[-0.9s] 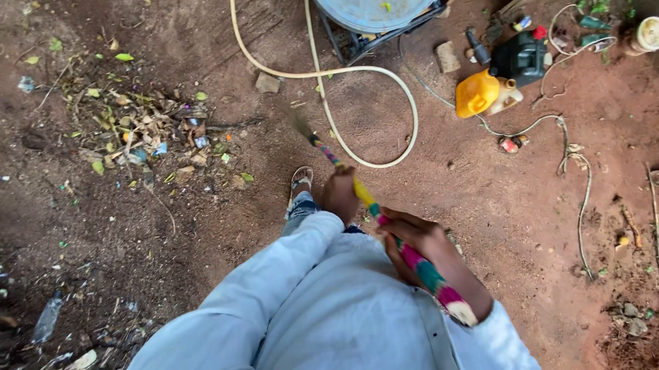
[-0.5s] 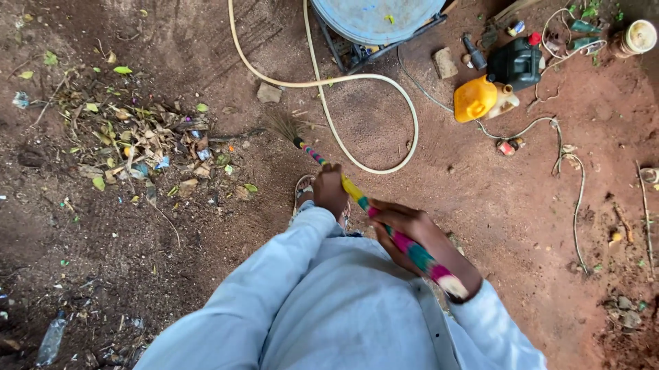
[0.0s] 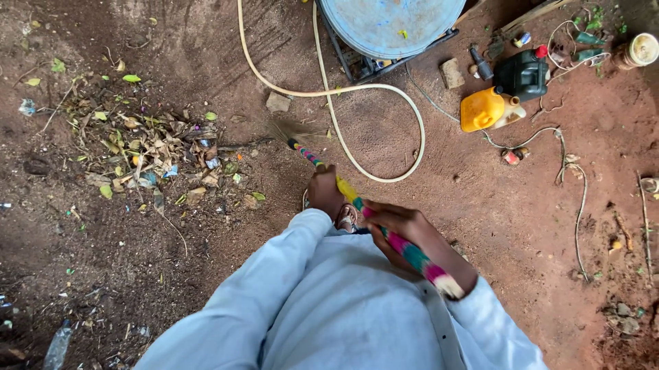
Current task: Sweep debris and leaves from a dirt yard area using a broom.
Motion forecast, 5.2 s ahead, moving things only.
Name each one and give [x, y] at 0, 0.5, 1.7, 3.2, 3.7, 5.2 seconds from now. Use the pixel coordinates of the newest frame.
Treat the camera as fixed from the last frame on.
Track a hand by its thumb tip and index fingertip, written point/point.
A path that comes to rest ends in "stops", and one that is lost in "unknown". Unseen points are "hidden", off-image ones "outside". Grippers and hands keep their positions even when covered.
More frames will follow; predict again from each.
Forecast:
broom with multicolored striped handle: [349, 193] [345, 166] [463, 101] [365, 33] [346, 31] [370, 44]
left hand: [343, 182]/[339, 177] [339, 154]/[334, 150] [432, 107]/[429, 96] [359, 49]/[362, 31] [347, 43]/[350, 36] [369, 61]/[370, 52]
right hand: [373, 231]/[367, 218] [363, 202]/[353, 186] [522, 112]/[519, 104] [377, 31]/[374, 22] [349, 26]/[348, 20] [384, 42]/[381, 30]

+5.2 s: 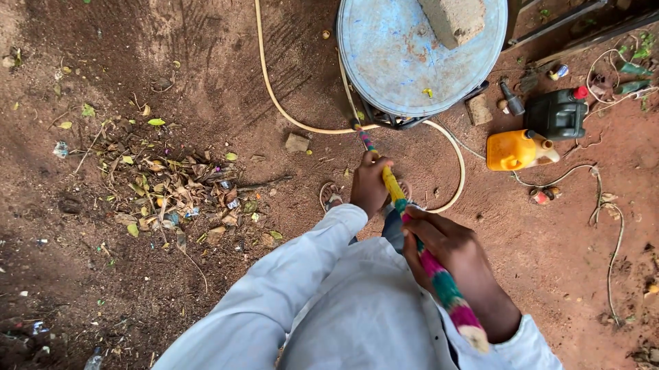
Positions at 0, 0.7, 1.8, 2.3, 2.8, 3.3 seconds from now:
broom with multicolored striped handle: [392, 185] [379, 159] [390, 165] [403, 186] [500, 273] [579, 317]
left hand: [391, 173]/[393, 164] [382, 145]/[384, 137] [386, 159]/[387, 156] [385, 179]/[392, 171] [457, 251]/[460, 241] [514, 276]/[518, 266]
right hand: [408, 235]/[405, 222] [380, 201]/[381, 191] [393, 207]/[395, 194] [415, 240]/[417, 231] [573, 344]/[576, 338] outside

